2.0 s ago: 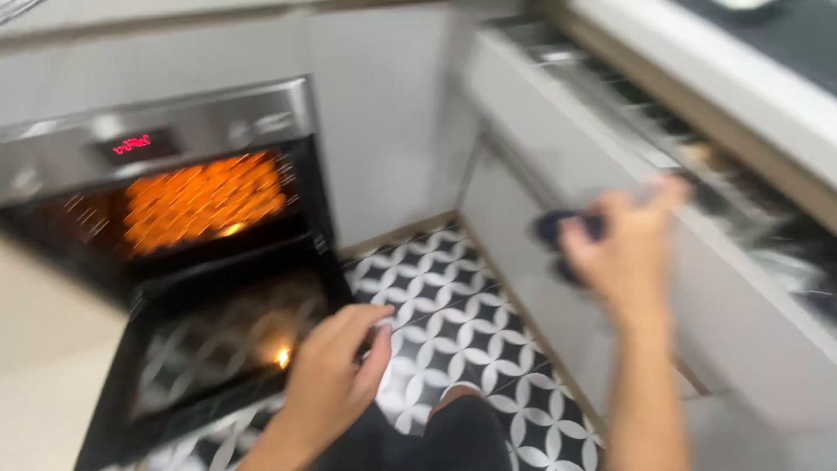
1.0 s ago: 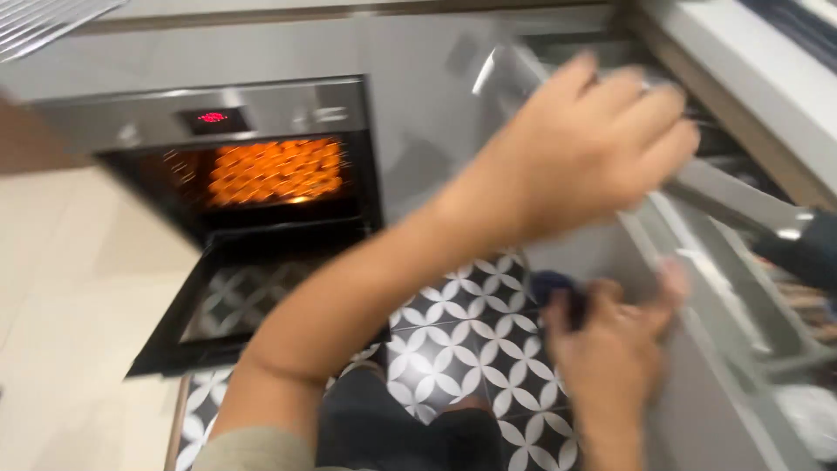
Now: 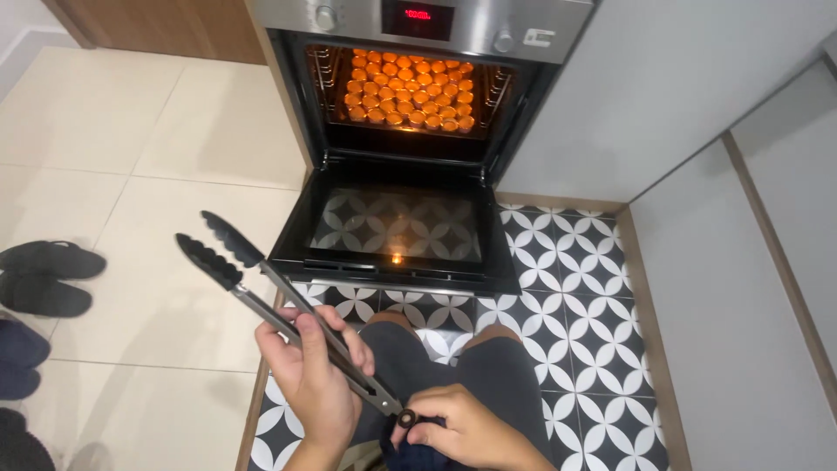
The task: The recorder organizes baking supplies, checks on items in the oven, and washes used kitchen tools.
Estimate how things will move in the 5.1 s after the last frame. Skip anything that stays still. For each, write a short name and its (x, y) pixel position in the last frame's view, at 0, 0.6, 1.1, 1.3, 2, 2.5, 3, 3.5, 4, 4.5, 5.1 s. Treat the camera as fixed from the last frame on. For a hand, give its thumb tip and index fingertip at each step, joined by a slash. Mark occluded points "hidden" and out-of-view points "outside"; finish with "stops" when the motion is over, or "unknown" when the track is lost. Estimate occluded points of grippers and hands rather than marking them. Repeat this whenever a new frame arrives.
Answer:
metal tongs with black tips: (298, 324) (361, 203) (395, 158) (402, 144) (377, 198) (370, 218) (384, 206) (327, 162) (367, 281) (337, 248) (387, 245)
dark blue cloth: (421, 455) (447, 325) (473, 217) (463, 243) (459, 134) (464, 135) (432, 213) (421, 142) (415, 254) (429, 260) (443, 259)
glass oven door: (396, 229) (396, 229) (404, 194) (402, 208) (404, 220) stops
left hand: (304, 318)/(302, 313) (362, 214)/(375, 206) (396, 148)/(395, 177) (403, 133)/(406, 151) (378, 191)/(383, 213) (366, 209)/(380, 224) (419, 223)/(398, 213) (382, 194)/(369, 168) (359, 257)/(378, 259) (381, 272)/(366, 249) (420, 263)/(406, 259)
right hand: (406, 438)/(400, 436) (445, 307)/(438, 322) (466, 236)/(465, 218) (461, 245)/(463, 237) (467, 119)/(469, 124) (468, 122)/(469, 126) (444, 196)/(442, 187) (468, 109)/(489, 69) (446, 221)/(437, 220) (467, 241)/(496, 221) (461, 242)/(474, 248)

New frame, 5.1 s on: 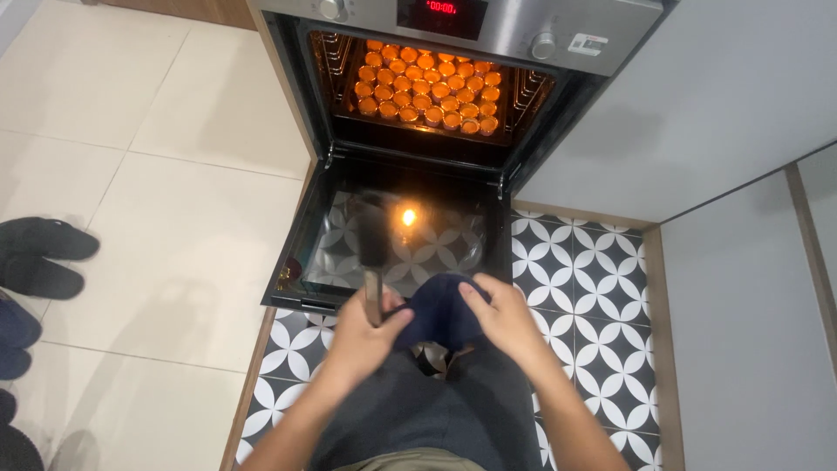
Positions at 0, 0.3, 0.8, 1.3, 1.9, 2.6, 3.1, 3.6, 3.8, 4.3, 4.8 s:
metal tongs with black tips: (374, 290) (398, 307) (386, 285) (369, 240) (364, 156) (362, 176) (361, 175) (352, 192) (333, 223) (300, 300) (286, 352)
dark blue cloth: (437, 311) (447, 309) (431, 327) (483, 230) (489, 136) (495, 203) (527, 185) (506, 205) (496, 243) (479, 325) (465, 364)
black baking tray of small tarts: (428, 89) (428, 89) (428, 89) (428, 89) (437, 75) (435, 113) (432, 117) (425, 134) (413, 162) (398, 237) (396, 277)
left hand: (409, 316)/(394, 309) (434, 323)/(417, 323) (435, 305)/(405, 307) (399, 245)/(381, 257) (362, 132)/(381, 163) (364, 165)/(378, 180) (363, 162)/(377, 178) (354, 186)/(366, 200) (333, 216)/(346, 232) (299, 292)/(316, 306) (287, 334)/(304, 349)
right hand: (461, 293)/(475, 298) (457, 311)/(450, 300) (480, 285)/(499, 272) (508, 223)/(492, 214) (511, 123)/(511, 132) (515, 188)/(510, 195) (541, 153)/(536, 174) (507, 189)/(507, 180) (497, 225)/(499, 220) (482, 307)/(482, 301) (469, 347)/(469, 342)

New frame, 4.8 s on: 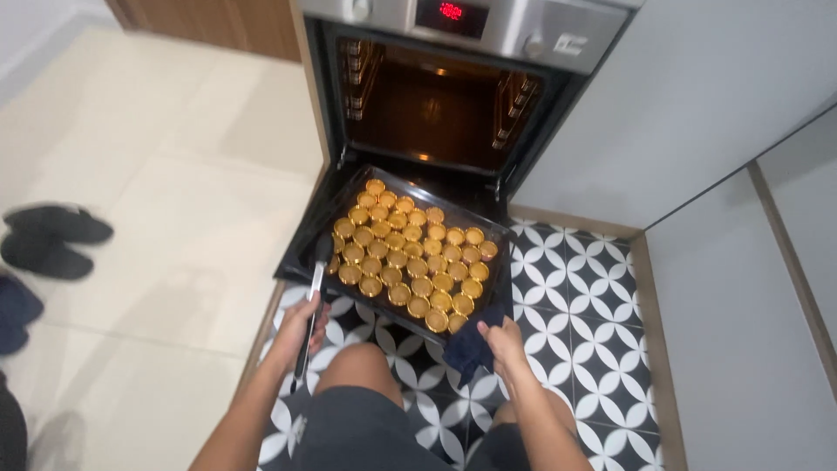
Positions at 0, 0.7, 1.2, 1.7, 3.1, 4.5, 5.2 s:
metal tongs with black tips: (311, 309) (230, 319) (190, 277) (201, 303) (270, 311) (307, 276) (309, 249)
dark blue cloth: (473, 340) (424, 337) (284, 345) (523, 242) (469, 329) (468, 313) (499, 255)
black baking tray of small tarts: (411, 256) (404, 240) (376, 255) (370, 226) (380, 227) (384, 206) (401, 150)
left hand: (314, 290)/(327, 309) (236, 299)/(253, 325) (196, 266)/(211, 280) (213, 296)/(211, 311) (273, 300)/(281, 314) (308, 270)/(319, 284) (309, 237)/(322, 253)
right hand: (478, 324)/(478, 320) (436, 322)/(448, 331) (299, 342)/(308, 349) (548, 218)/(534, 228) (475, 305)/(487, 322) (464, 313)/(468, 302) (503, 250)/(497, 235)

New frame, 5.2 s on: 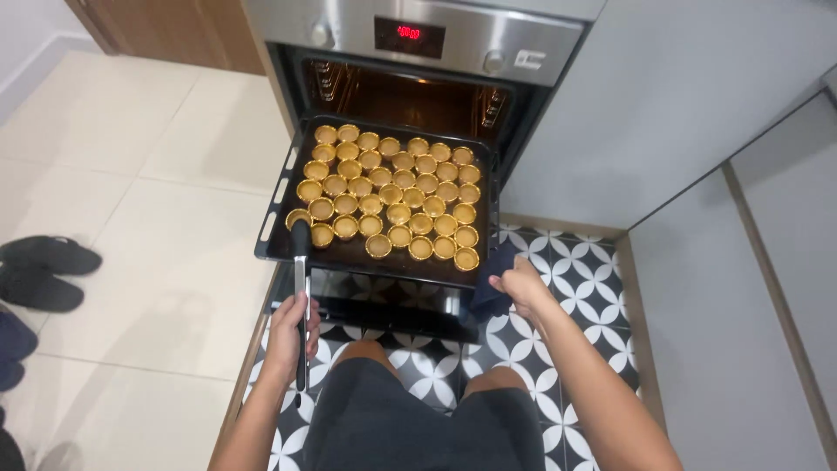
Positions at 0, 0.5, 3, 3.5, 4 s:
metal tongs with black tips: (302, 304) (325, 238) (342, 191) (301, 268) (297, 207)
dark blue cloth: (492, 285) (504, 232) (676, 200) (434, 276) (395, 243)
black baking tray of small tarts: (385, 199) (409, 138) (412, 13) stops
lined baking tray with four mooncakes: hidden hidden (723, 50) (439, 192) (405, 159)
left hand: (300, 293)/(315, 306) (324, 225)/(339, 241) (373, 232)/(394, 225) (344, 289)/(338, 268) (323, 213)/(320, 206)
right hand: (496, 280)/(488, 265) (504, 231)/(499, 219) (737, 142)/(727, 149) (457, 238)/(452, 236) (406, 210)/(402, 213)

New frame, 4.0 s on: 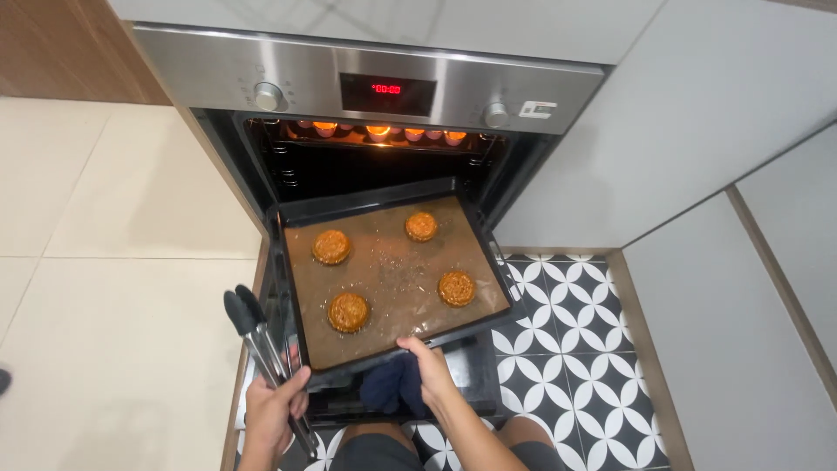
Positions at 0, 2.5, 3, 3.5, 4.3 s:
metal tongs with black tips: (271, 366) hidden hidden (379, 424) hidden
dark blue cloth: (395, 385) (439, 224) (449, 205) outside hidden
glass oven door: (377, 353) (388, 190) (379, 180) stops
right hand: (402, 342)/(396, 339) (483, 174)/(467, 178) (478, 167)/(453, 176) outside/(486, 468) unknown

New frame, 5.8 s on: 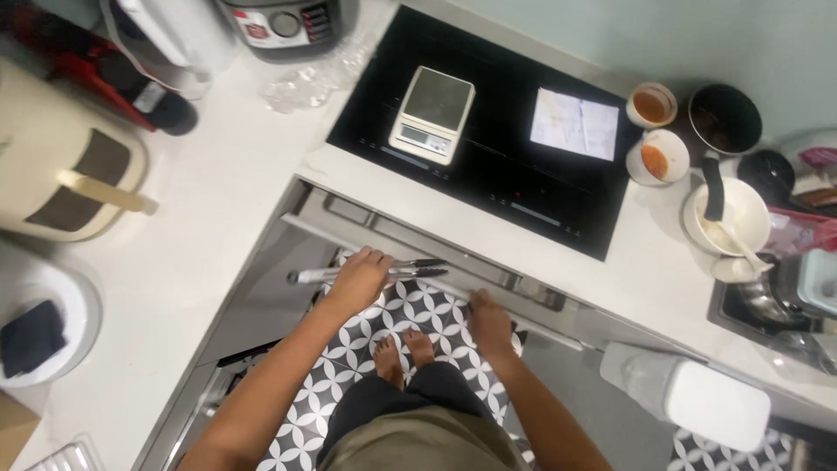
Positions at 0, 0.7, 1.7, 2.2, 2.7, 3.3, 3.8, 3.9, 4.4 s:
metal tongs with black tips: (370, 272) (425, 270) hidden hidden hidden hidden hidden hidden hidden
dark blue cloth: (471, 318) hidden outside outside (46, 395) (173, 212) (133, 257) (167, 184) (203, 105)
grey cutlery drawer: (432, 268) (440, 276) (398, 227) (398, 227) (398, 227) (398, 227) (398, 227) (398, 227) hidden
crumpled clear plastic wrap: (314, 81) (314, 81) (314, 81) (314, 81) (314, 81) (314, 81) (314, 81) (318, 71) (402, 94)
left hand: (387, 280)/(389, 265) (421, 316)/(418, 314) outside outside (69, 398)/outside (192, 222)/(150, 210) (157, 238)/(112, 273) (194, 172)/(149, 192) (231, 106)/(186, 102)
right hand: (469, 314)/(471, 293) (475, 323)/(475, 308) outside outside (231, 380)/(242, 402) (324, 248)/(330, 261) (291, 64)/(318, 38) (285, 69)/(320, 31) (391, 66)/(384, 44)

